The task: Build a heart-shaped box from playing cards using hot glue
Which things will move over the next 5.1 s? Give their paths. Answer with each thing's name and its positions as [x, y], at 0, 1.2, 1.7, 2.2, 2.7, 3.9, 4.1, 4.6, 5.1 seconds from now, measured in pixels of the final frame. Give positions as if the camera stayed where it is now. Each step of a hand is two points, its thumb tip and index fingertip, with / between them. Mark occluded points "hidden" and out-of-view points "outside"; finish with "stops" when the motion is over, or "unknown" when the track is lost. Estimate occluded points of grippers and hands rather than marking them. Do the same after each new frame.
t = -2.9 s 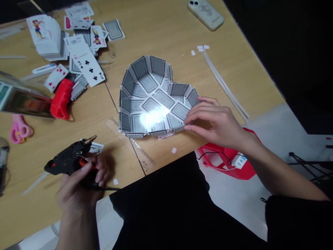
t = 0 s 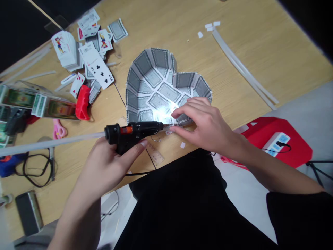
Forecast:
black hot glue gun: [130, 134] hidden [113, 142] [115, 142] [132, 137] [132, 135] [129, 136] [124, 139] [82, 160]
right hand: [174, 125]/[174, 123] [174, 126]/[172, 128] [174, 126]/[172, 129] [170, 127]/[169, 131] [169, 127]/[172, 127] [175, 126]/[173, 127] [176, 126]/[173, 128] [175, 126]/[173, 129] [177, 117]/[177, 119]

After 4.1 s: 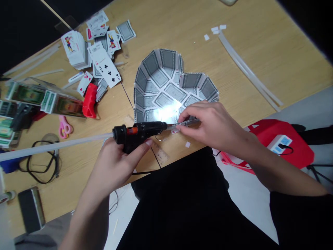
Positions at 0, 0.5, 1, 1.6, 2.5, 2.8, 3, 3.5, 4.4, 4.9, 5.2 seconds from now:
black hot glue gun: [136, 133] [131, 136] [89, 156] [97, 150] [93, 150] stops
left hand: [150, 143]/[144, 150] [145, 145]/[142, 148] [102, 151]/[110, 161] [99, 154]/[100, 174] [167, 128]/[165, 129] [167, 126]/[165, 128] [166, 126]/[165, 129] [167, 125]/[166, 129] [166, 125]/[169, 130] stops
right hand: [183, 124]/[180, 126] [182, 124]/[180, 127] [186, 115]/[185, 117] [185, 119]/[186, 124] [176, 127]/[175, 128] [175, 127]/[175, 128] [176, 126]/[174, 127] [178, 125]/[177, 127] [185, 116]/[181, 120] [188, 124]/[186, 125] [190, 122]/[190, 125]

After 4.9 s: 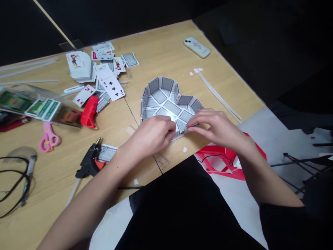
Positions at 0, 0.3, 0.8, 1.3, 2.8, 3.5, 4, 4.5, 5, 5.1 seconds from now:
left hand: [170, 132]/[172, 136] [171, 132]/[172, 136] [173, 133]/[171, 135] [163, 133]/[165, 136] [161, 133]/[162, 133] [128, 100]/[126, 100] [111, 88]/[115, 104] [145, 113]/[144, 111] [167, 132]/[166, 133] [167, 132]/[167, 134]
right hand: [188, 130]/[186, 131] [190, 128]/[189, 131] [180, 130]/[179, 134] [181, 130]/[179, 134] [176, 132]/[174, 135] [177, 131]/[173, 136] [176, 131]/[174, 136] [175, 132]/[174, 135] [175, 132]/[175, 135] [178, 132]/[178, 134]

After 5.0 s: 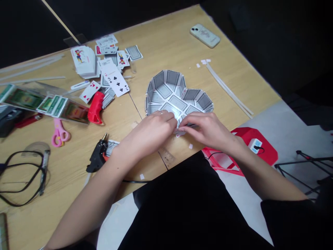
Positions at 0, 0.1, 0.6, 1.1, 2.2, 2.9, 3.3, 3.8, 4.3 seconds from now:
right hand: [181, 128]/[181, 130] [184, 128]/[184, 129] [186, 127]/[186, 131] [185, 126]/[185, 130] [196, 113]/[195, 121] [194, 118]/[189, 118] [195, 118]/[191, 122] [193, 120]/[187, 120] [190, 122]/[184, 119]

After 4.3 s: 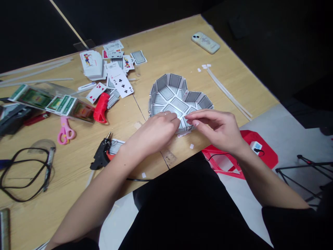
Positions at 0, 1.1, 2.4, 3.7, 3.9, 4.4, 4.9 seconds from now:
black hot glue gun: [102, 154] [102, 154] [105, 154] [87, 156] [97, 161] [146, 143] [151, 140]
heart-shaped playing card box: [177, 105] [178, 105] [180, 106] [186, 107] [186, 108] [188, 106] [188, 105]
left hand: [172, 127]/[173, 130] [171, 127]/[172, 132] [106, 157]/[100, 184] [108, 171]/[107, 160] [114, 171]/[120, 163] [157, 150]/[153, 156] [163, 147]/[155, 155]
right hand: [192, 122]/[186, 119] [223, 94]/[228, 79] [168, 133]/[167, 132] [162, 141]/[159, 136] [173, 137]/[172, 131] [179, 135]/[178, 132] [178, 134]/[179, 132]

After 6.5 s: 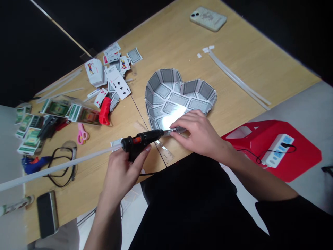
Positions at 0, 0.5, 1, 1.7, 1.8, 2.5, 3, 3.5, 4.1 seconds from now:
black hot glue gun: [139, 142] [135, 144] [131, 146] [131, 147] [130, 147] [137, 144] [144, 142] [139, 143] [98, 158]
left hand: [150, 148]/[145, 155] [144, 150]/[139, 161] [140, 152]/[135, 161] [138, 153]/[134, 161] [137, 153]/[133, 162] [143, 150]/[140, 157] [150, 148]/[145, 155] [146, 150]/[141, 159] [112, 157]/[117, 164]

